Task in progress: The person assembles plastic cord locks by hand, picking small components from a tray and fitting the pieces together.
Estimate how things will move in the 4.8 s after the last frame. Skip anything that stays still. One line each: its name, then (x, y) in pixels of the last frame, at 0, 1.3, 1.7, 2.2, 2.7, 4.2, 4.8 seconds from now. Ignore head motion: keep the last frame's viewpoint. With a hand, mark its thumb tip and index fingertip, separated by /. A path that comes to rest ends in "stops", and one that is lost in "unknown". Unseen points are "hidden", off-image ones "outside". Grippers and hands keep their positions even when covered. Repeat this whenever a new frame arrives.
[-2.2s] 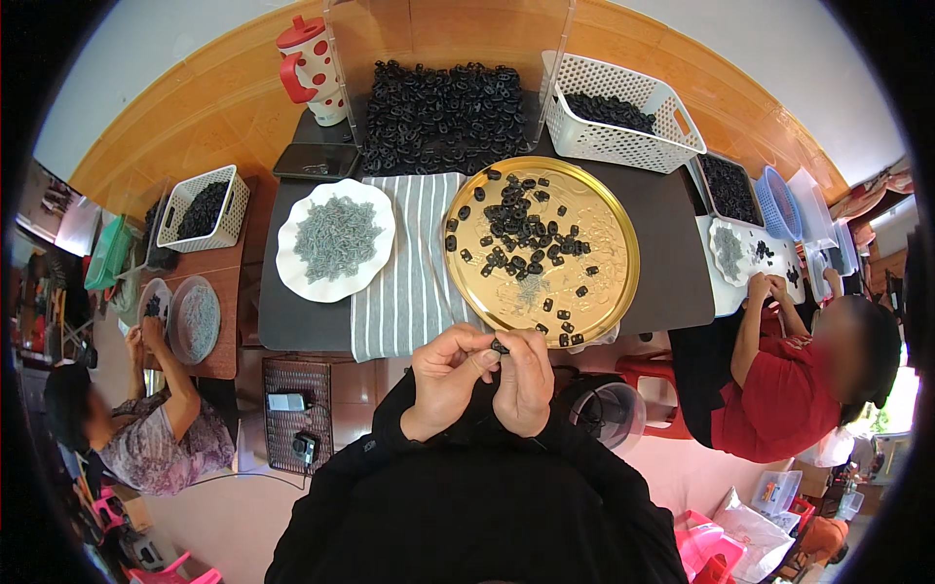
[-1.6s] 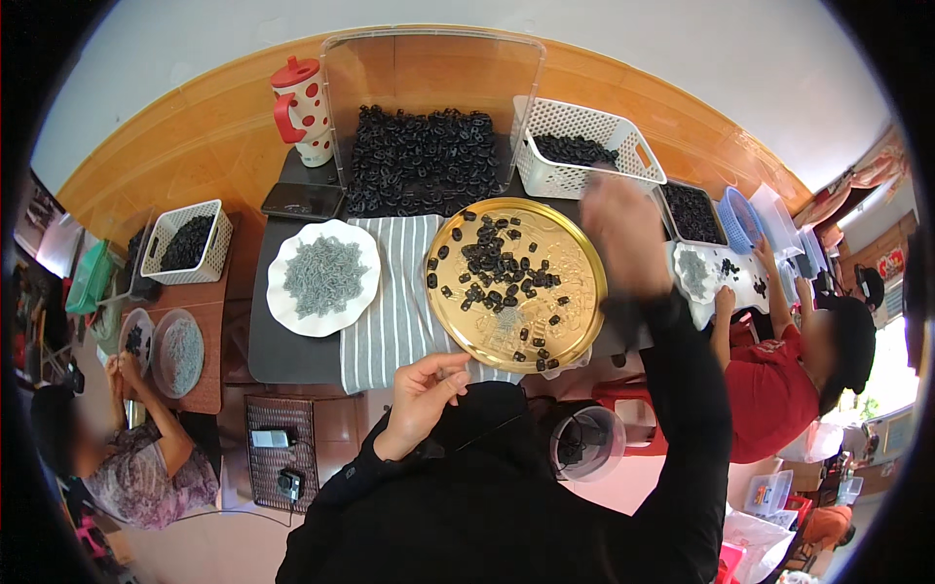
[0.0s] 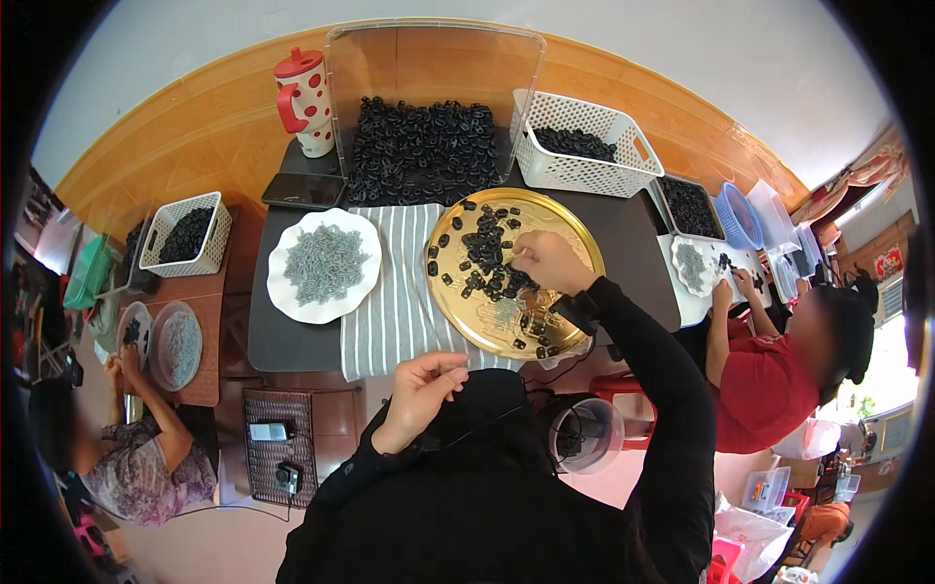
black cord lock housing: hidden (491, 333) (480, 336) (466, 341) stops
left hand: (462, 371)/(469, 360) (456, 336)/(461, 321) (469, 362)/(474, 355) (455, 357)/(460, 341) (452, 359)/(457, 343) unknown
right hand: (520, 265)/(525, 261) (496, 339)/(494, 326) (504, 349)/(503, 347) (546, 299)/(545, 290) (554, 292)/(552, 285) (538, 334)/(537, 326) (550, 326)/(550, 318)

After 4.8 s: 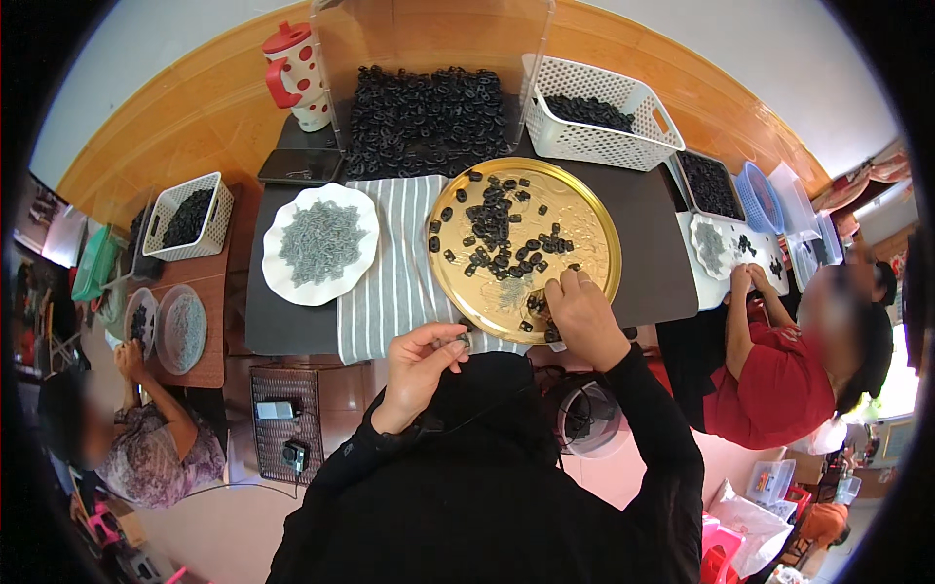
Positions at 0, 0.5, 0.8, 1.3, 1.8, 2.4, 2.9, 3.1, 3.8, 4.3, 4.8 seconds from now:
black cord lock plunger: (463, 339) (469, 341) (477, 342) (474, 343) (446, 337) (431, 331) (441, 334) (453, 336) (458, 338) (458, 340) hidden
black cord lock housing: (466, 324) (466, 324) (466, 324) (466, 324) (466, 324) (472, 323) (478, 323) (473, 328) (469, 333) (465, 337) (466, 344)
left hand: (459, 345)/(464, 328) (466, 347)/(471, 332) (472, 350)/(478, 332) (470, 350)/(475, 332) (444, 344)/(448, 329) (428, 341)/(429, 321) (440, 342)/(442, 323) (451, 344)/(455, 326) (454, 347)/(457, 328) (456, 349)/(458, 330) (462, 358)/(465, 330)
right hand: (559, 306)/(559, 297) (546, 314)/(546, 312) (495, 339)/(491, 340) (488, 339)/(486, 342) (495, 332)/(497, 322) (482, 335)/(468, 312) (485, 331)/(479, 321) (483, 330)/(474, 318) (480, 336)/(477, 324) (475, 341)/(472, 331) (478, 345)/(473, 334)

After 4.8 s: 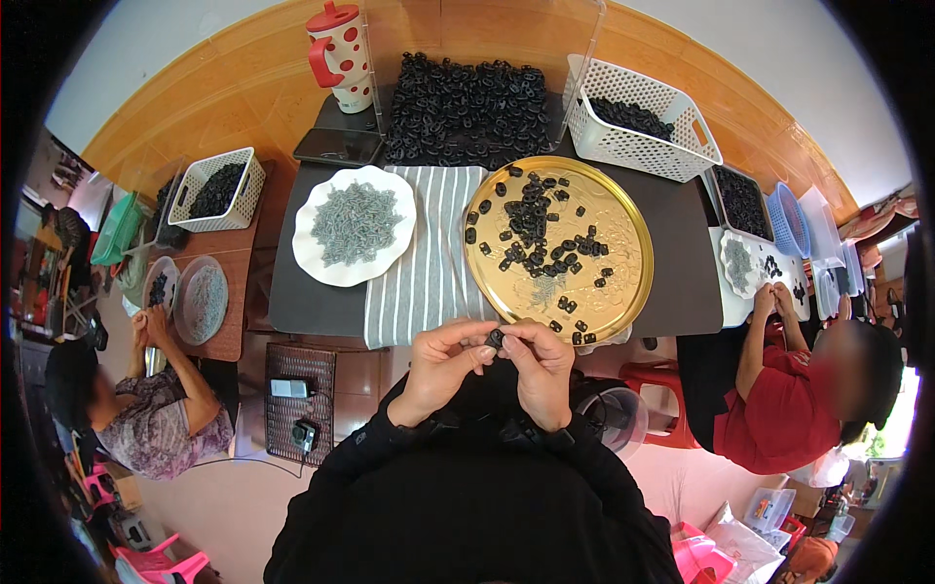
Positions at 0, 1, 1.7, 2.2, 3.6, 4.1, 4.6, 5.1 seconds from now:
left hand: (490, 352)/(496, 324) (477, 350)/(489, 329) (481, 353)/(490, 332) (483, 355)/(492, 335) (492, 349)/(499, 328) (478, 341)/(484, 324) (483, 345)/(491, 330) (506, 360)/(522, 351)
right hand: (507, 340)/(503, 329) (497, 357)/(501, 329) (496, 359)/(502, 331) (498, 361)/(501, 334) (553, 314)/(548, 299) (584, 220)/(577, 209) (563, 232)/(566, 225) (526, 381)/(526, 374)

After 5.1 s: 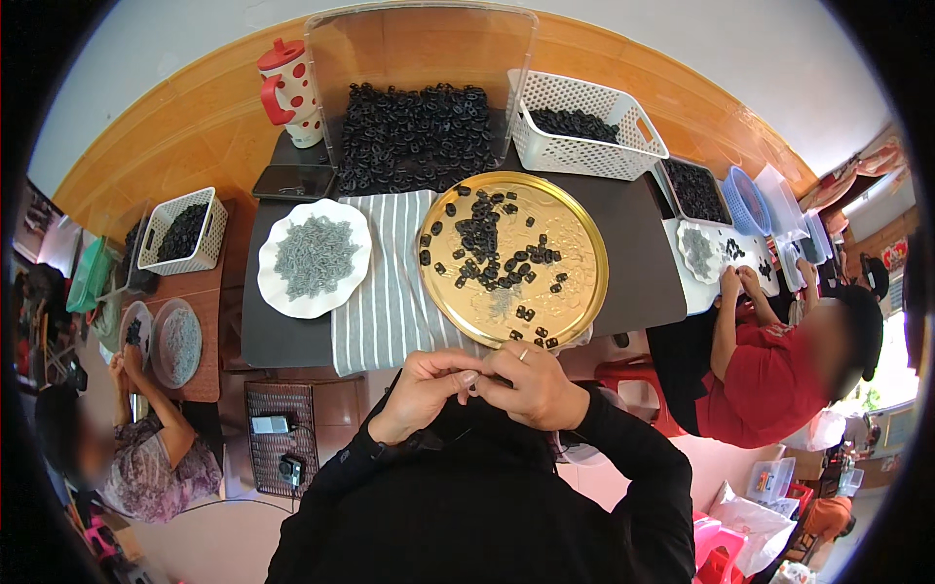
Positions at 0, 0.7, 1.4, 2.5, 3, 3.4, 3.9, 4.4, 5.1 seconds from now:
black cord lock plunger: hidden (452, 358) (454, 363) (473, 344) stops
left hand: (472, 373)/(486, 363) (447, 359)/(454, 342) (446, 360)/(453, 345) (466, 343)/(472, 331) (469, 347)/(476, 334) unknown
right hand: (493, 391)/(491, 384) (534, 295)/(534, 292) (530, 298)/(529, 289) (481, 340)/(472, 333) (488, 340)/(490, 337) (487, 349)/(487, 344) (486, 350)/(487, 346) (484, 353)/(481, 352) (482, 350)/(479, 347)

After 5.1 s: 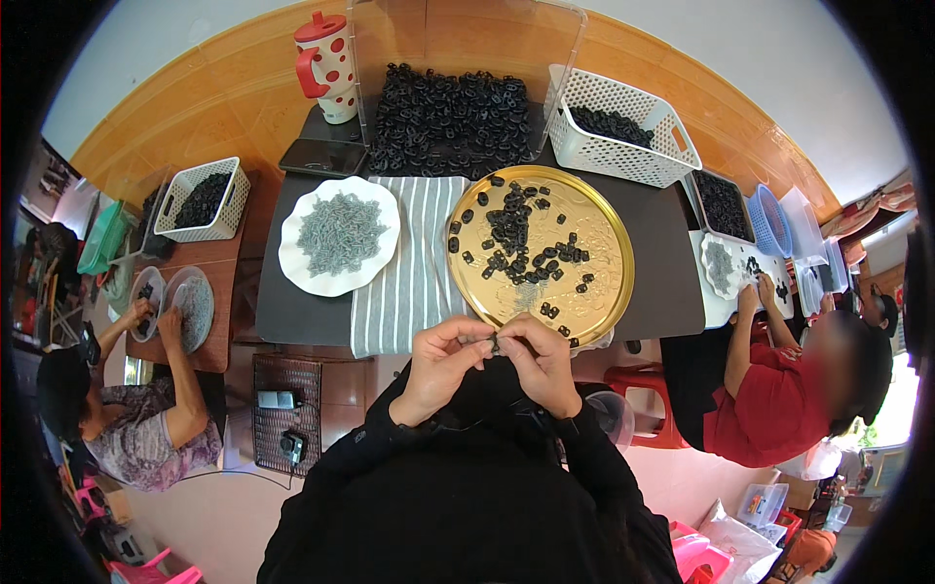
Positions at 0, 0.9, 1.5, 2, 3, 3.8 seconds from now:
black cord lock plunger: (495, 345) (496, 341) (494, 343) (482, 333) (488, 323) (478, 322)
left hand: (486, 346)/(492, 329) (486, 350)/(490, 333) (486, 344)/(493, 328) (472, 335)/(480, 322) (478, 324)/(489, 306) (470, 325)/(478, 309)
right hand: (502, 344)/(500, 341) (506, 343)/(506, 331) (534, 334)/(535, 319) (714, 583)/outside (690, 488)/(658, 496) (538, 292)/(538, 281)

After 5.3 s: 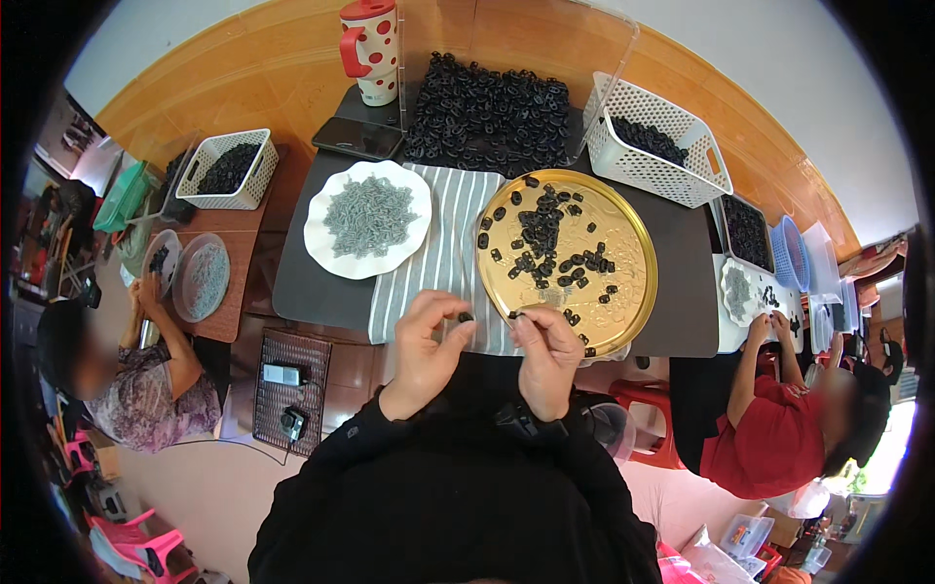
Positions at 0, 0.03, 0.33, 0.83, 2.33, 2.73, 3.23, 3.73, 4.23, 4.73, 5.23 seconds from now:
black cord lock plunger: (514, 315) (518, 315) (524, 326) (520, 329) (507, 335) (501, 335) (499, 339) hidden hidden hidden hidden
black cord lock housing: (465, 317) (464, 316) (463, 322) (449, 303) (491, 327) (491, 329) (494, 331) (495, 330) (498, 336) stops
left hand: (475, 326)/(473, 314) (469, 324)/(465, 310) (468, 324)/(465, 311) (449, 308)/(456, 295) (481, 329)/(494, 315) (482, 332)/(493, 318) (490, 341)/(502, 318) (496, 343)/(501, 314) (495, 348)/(507, 321) stops
right hand: (515, 324)/(515, 315) (523, 323)/(524, 313) (535, 331)/(536, 323) (529, 331)/(529, 323) (515, 337)/(518, 332) (512, 337)/(514, 331) (506, 336)/(508, 329) (512, 335)/(515, 328) (506, 343)/(507, 326) (509, 347)/(508, 326) (513, 346)/(516, 330)

